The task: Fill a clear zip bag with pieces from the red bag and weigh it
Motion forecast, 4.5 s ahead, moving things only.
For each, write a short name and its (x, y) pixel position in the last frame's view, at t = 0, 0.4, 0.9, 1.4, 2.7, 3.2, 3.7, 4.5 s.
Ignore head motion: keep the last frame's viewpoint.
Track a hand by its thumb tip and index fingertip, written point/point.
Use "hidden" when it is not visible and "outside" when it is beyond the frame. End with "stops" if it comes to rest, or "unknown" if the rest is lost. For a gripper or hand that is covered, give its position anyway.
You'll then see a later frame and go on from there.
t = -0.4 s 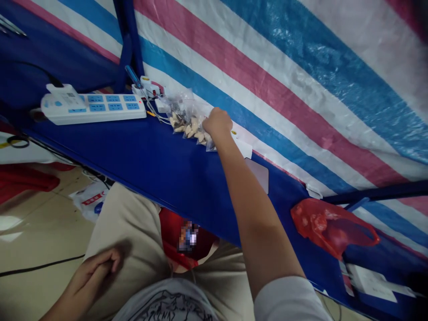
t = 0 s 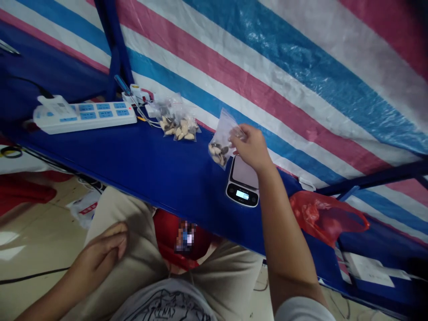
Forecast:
clear zip bag: (221, 141) (254, 203) (287, 222) (296, 214) (404, 294) (398, 285) (376, 282) (317, 258)
clear zip bag: (219, 147) (256, 210) (280, 224) (290, 217) (393, 285) (398, 285) (376, 282) (317, 258)
red plastic bag: (326, 217) (326, 217) (326, 217) (326, 217) (335, 218) (326, 216) (305, 234) (293, 230)
left hand: (126, 246)/(116, 261) (254, 211)/(261, 181) (301, 215)/(287, 214) (315, 206)/(303, 203) (337, 215)/(329, 197) (311, 229)/(314, 227) (288, 227)/(292, 226) (281, 205)/(281, 213)
right hand: (232, 137)/(229, 137) (267, 203)/(261, 197) (302, 229)/(309, 215) (301, 227)/(289, 221) outside/(408, 307) (413, 319)/(410, 305) (381, 309)/(395, 312) (324, 285)/(330, 273)

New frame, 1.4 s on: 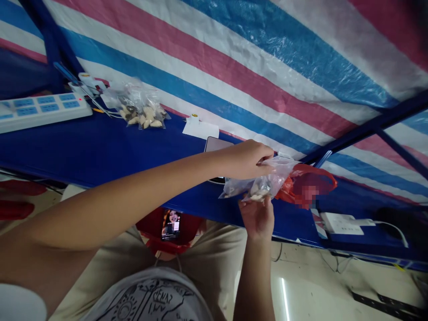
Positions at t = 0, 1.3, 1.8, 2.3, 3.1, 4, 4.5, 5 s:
clear zip bag: (259, 182) (359, 236) (357, 230) (334, 230) (283, 219) (285, 194) stops
clear zip bag: (254, 185) (350, 231) (357, 230) (334, 230) (283, 219) (285, 194) stops
red plastic bag: (305, 185) (304, 182) (301, 184) (279, 203) (267, 201) (275, 207) (282, 206) (276, 204)
left hand: (271, 169)/(258, 168) (300, 177)/(294, 162) (285, 197)/(288, 195) (260, 198)/(265, 197) (251, 178)/(251, 185) (252, 183)/(256, 191) (253, 183)/(259, 192) (253, 179)/(258, 187)
right hand: (268, 194)/(259, 191) (362, 264)/(361, 246) (366, 256)/(365, 244) (337, 252)/(348, 252) (288, 241)/(293, 230) (281, 199)/(282, 196) (283, 194)/(285, 190) (292, 190)/(293, 191)

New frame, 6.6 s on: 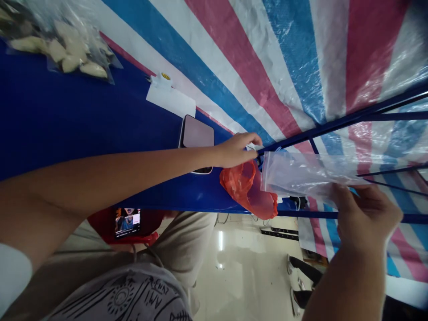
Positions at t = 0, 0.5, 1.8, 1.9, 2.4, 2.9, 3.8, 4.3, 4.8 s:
clear zip bag: (304, 176) (154, 138) (211, 174) (207, 177) (223, 178) (181, 161) (112, 167) (113, 172) (120, 174)
clear zip bag: (304, 176) (142, 148) (140, 110) (137, 109) (152, 118) stops
left hand: (254, 152)/(259, 148) (127, 130)/(114, 107) (102, 104)/(97, 97) (108, 116)/(108, 112) (176, 227)/(178, 216) (201, 210)/(197, 206) (105, 178)/(123, 153) (91, 175)/(105, 145) (86, 175)/(96, 142)
right hand: (331, 183)/(339, 184) (186, 145)/(189, 148) (228, 175)/(228, 175) (226, 177)/(225, 177) (243, 180)/(242, 176) (209, 160)/(203, 158) (89, 189)/(114, 157) (122, 187)/(149, 159) (147, 204)/(166, 176)

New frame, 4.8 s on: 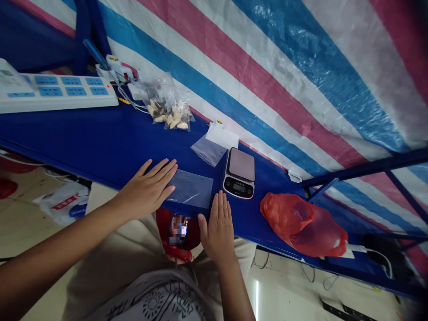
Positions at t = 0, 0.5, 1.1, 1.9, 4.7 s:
clear zip bag: (189, 188) (188, 188) (206, 145) (210, 148) (210, 148)
clear zip bag: (178, 110) (178, 110) (178, 110) (182, 112) (327, 235)
left hand: (173, 187)/(179, 166) (174, 177)/(170, 167) (197, 135)/(191, 132) (199, 118)/(189, 116) (311, 200)/(310, 195)
right hand: (201, 215)/(215, 194) (235, 219)/(238, 203) (235, 218)/(235, 203) (234, 216)/(232, 205) (313, 240)/(333, 232)

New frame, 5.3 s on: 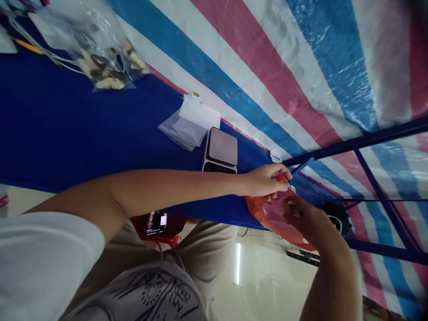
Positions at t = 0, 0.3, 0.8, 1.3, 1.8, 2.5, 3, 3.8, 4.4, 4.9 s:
red plastic bag: (276, 215) (272, 217) (276, 216) (277, 213) (276, 215) (277, 216) (275, 215) (278, 218) (275, 217) (284, 216)
clear zip bag: (284, 205) (282, 208) (286, 211) (285, 210) (284, 210) (284, 211) (283, 211) (292, 210) (322, 222) (232, 231)
right hand: (286, 215)/(282, 201) (280, 215)/(279, 202) (286, 214)/(285, 202) (288, 215)/(285, 208) (294, 214)/(294, 211) (294, 207)/(295, 208) (287, 209)/(284, 207) (305, 200)/(316, 207) (324, 212)/(335, 214) (252, 224)/(248, 225)

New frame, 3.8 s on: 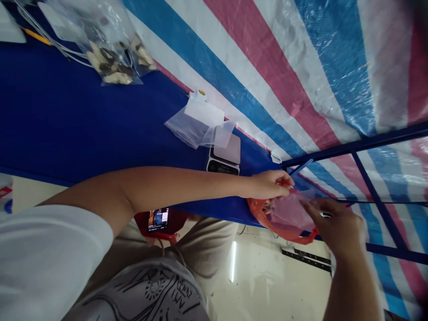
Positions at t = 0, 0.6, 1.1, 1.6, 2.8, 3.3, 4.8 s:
red plastic bag: (281, 217) (277, 216) (286, 214) (292, 201) (282, 190) stops
clear zip bag: (293, 210) (322, 221) (235, 229) (246, 212) (144, 160) (149, 157) (147, 160)
left hand: (289, 196)/(292, 188) (289, 196)/(295, 185) (289, 192)/(293, 185) (287, 187)/(293, 178) (130, 142)/(123, 125) (138, 163)/(155, 142) (114, 135)/(102, 119)
right hand: (307, 200)/(316, 207) (325, 212)/(335, 214) (255, 222)/(250, 224) (264, 198)/(261, 199) (180, 154)/(183, 150) (155, 166)/(163, 145) (183, 172)/(187, 157)

